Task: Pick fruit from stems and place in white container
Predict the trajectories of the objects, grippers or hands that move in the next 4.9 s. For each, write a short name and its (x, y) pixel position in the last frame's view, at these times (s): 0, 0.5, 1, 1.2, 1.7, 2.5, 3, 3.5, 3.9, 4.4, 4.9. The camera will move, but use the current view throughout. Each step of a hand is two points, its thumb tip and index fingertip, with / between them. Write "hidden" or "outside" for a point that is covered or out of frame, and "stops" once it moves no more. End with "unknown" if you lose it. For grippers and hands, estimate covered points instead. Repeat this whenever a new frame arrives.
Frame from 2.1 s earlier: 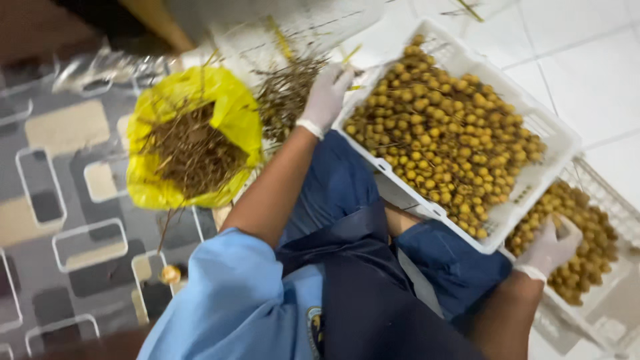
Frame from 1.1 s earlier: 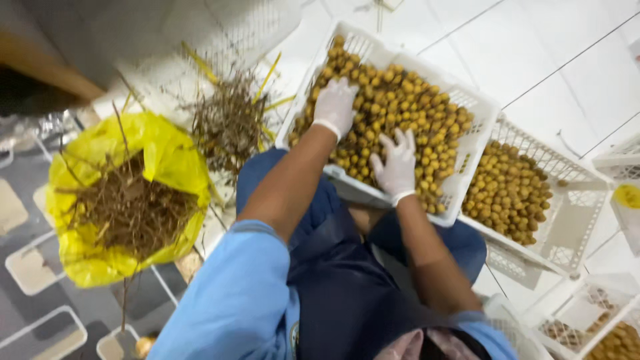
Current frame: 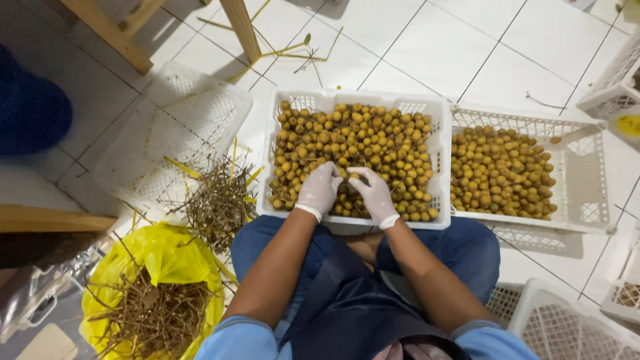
longan sprig with brown stem: (340, 175) (350, 178) (343, 181) (341, 173) (235, 158) hidden hidden hidden hidden hidden hidden
handful of longans: hidden hidden (351, 185) (363, 176) (398, 179) hidden hidden hidden hidden hidden hidden
longan sprig with brown stem: hidden hidden hidden hidden hidden hidden (356, 159) (346, 177) (362, 180) (360, 181) (352, 180)
left hand: (341, 178)/(336, 177) (345, 186)/(342, 187) (343, 179)/(340, 179) (343, 179)/(341, 179) (241, 156)/(241, 158) (330, 163)/(322, 144) (354, 165)/(357, 159) (336, 165)/(336, 164) (361, 187)/(368, 169) (360, 188)/(353, 189) (348, 176)/(344, 180)
right hand: (348, 180)/(348, 170) (359, 174)/(358, 166) (347, 182)/(347, 178) (354, 177)/(354, 172) (401, 173)/(398, 167) (366, 153)/(363, 147) (362, 163)/(363, 160) (357, 188)/(362, 174) (356, 190)/(360, 172) (361, 183)/(366, 174) (383, 175)/(374, 169)

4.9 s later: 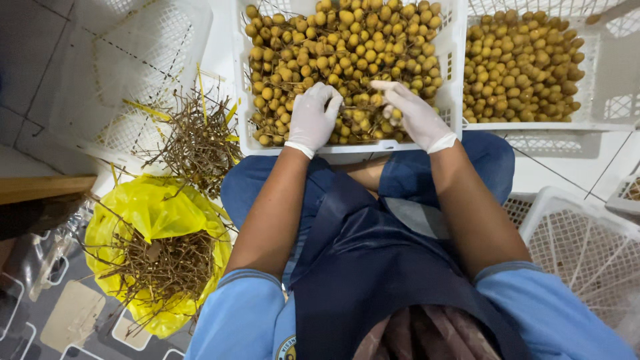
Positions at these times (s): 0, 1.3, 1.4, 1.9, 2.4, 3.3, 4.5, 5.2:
longan sprig with brown stem: (348, 104) (349, 99) (351, 100) (343, 100) (348, 105) (332, 105) (309, 113) hidden
handful of longans: (394, 112) (376, 104) (381, 102) (500, 69) hidden hidden hidden hidden
handful of longans: hidden hidden hidden hidden (363, 105) (360, 119) (383, 112) hidden
left hand: (342, 99)/(338, 105) (344, 102)/(343, 106) (345, 102)/(343, 107) (345, 99)/(336, 112) (344, 104)/(341, 109) (331, 92)/(327, 102) (320, 110)/(313, 115) (255, 78)/(246, 59)
right hand: (385, 92)/(374, 86) (374, 81)/(363, 83) (384, 78)/(372, 81) (487, 68)/(492, 50) (354, 110)/(365, 97) (357, 101)/(345, 102) (383, 102)/(381, 107) (407, 40)/(398, 37)

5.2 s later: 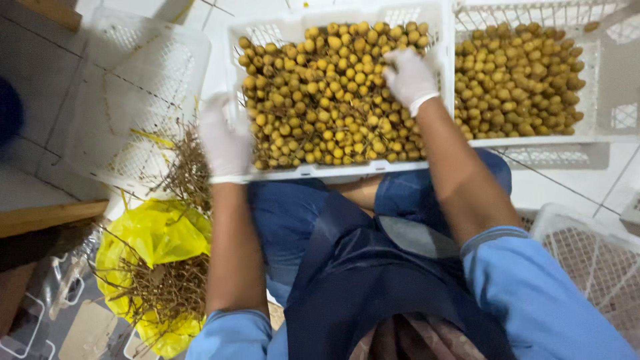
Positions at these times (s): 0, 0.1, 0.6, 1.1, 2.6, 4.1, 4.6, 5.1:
longan sprig with brown stem: hidden hidden hidden (342, 124) (200, 132) hidden hidden hidden
left hand: (242, 111)/(232, 95) (293, 91)/(287, 68) (365, 37)/(360, 30) (346, 122)/(343, 123) (210, 129)/(203, 122) (344, 109)/(337, 68) (350, 122)/(351, 94) (335, 155)/(340, 141)
right hand: (390, 65)/(382, 62) (379, 72)/(374, 69) (407, 113)/(400, 105) (365, 113)/(355, 107) (484, 81)/(494, 72) (340, 94)/(351, 69) (346, 117)/(361, 91) (370, 144)/(368, 129)

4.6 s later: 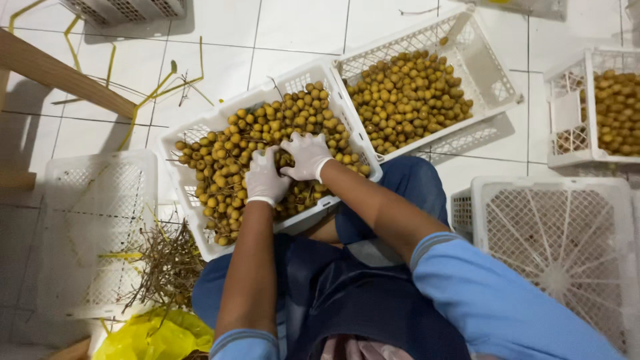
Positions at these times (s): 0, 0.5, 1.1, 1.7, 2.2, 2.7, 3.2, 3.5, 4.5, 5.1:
longan sprig with brown stem: hidden hidden hidden hidden hidden hidden hidden hidden (273, 208) (287, 206)
left hand: (284, 178)/(276, 156) (280, 209)/(280, 196) (289, 193)/(276, 174) (291, 196)/(286, 192) (289, 198)/(286, 203) (267, 194)/(269, 198) (283, 185)/(282, 192) (283, 188)/(277, 186) (268, 199)/(269, 193) (283, 200)/(284, 193)
right hand: (278, 175)/(283, 151) (305, 189)/(299, 178) (293, 177)/(285, 171) (293, 185)/(287, 185) (289, 190)/(287, 189) (290, 188)/(291, 184) (293, 191)/(288, 184) (306, 173)/(297, 174) (307, 169)/(299, 171) (298, 185)/(296, 178)

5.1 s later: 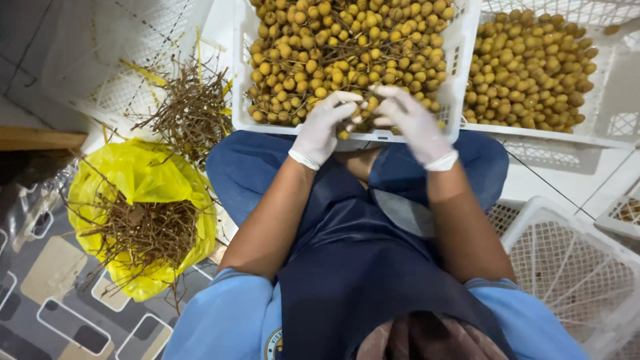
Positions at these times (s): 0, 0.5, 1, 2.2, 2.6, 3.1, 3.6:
handful of longans: (385, 108) (378, 105) (369, 94) (368, 108) (514, 66) hidden hidden
longan sprig with brown stem: (354, 114) (359, 107) (344, 95) (341, 90) hidden hidden hidden
left hand: (355, 106)/(358, 98) (372, 116)/(365, 109) (342, 76)/(354, 76) (358, 90)/(353, 83) (336, 82)/(333, 61) outside (351, 24)/outside
right hand: (382, 98)/(381, 90) (366, 98)/(369, 99) (362, 87)/(360, 78) (361, 99)/(359, 101) (497, 57)/(505, 51) outside (358, 29)/(371, 3)

